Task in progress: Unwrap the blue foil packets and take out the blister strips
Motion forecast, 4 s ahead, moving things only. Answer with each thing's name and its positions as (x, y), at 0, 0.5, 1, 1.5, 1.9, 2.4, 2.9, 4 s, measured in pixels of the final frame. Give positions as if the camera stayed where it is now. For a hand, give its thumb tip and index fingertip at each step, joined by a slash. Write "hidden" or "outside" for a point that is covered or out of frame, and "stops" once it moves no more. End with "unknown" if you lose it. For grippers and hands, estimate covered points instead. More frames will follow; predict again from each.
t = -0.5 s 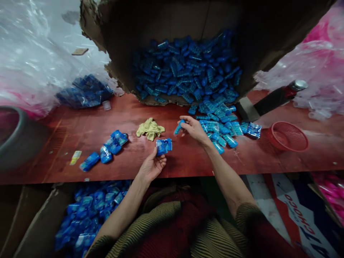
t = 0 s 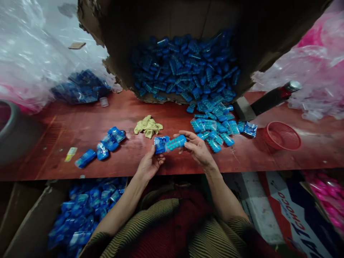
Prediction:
light blue blister strip: (176, 143) (176, 147) (174, 148) (172, 152) (170, 151) (169, 153) (172, 153) (175, 153)
left hand: (155, 146)/(159, 150) (154, 144)/(156, 150) (154, 145)/(158, 150) (153, 143)/(157, 148) (159, 141)/(160, 143) (165, 145)/(166, 146) (168, 147)/(170, 145) (173, 150)/(176, 149)
right hand: (183, 144)/(180, 133) (184, 151)/(181, 138) (180, 157)/(179, 143) (179, 161)/(176, 149) (173, 158)/(173, 146) (170, 158)/(171, 144) (172, 160)/(172, 141) (174, 162)/(175, 137)

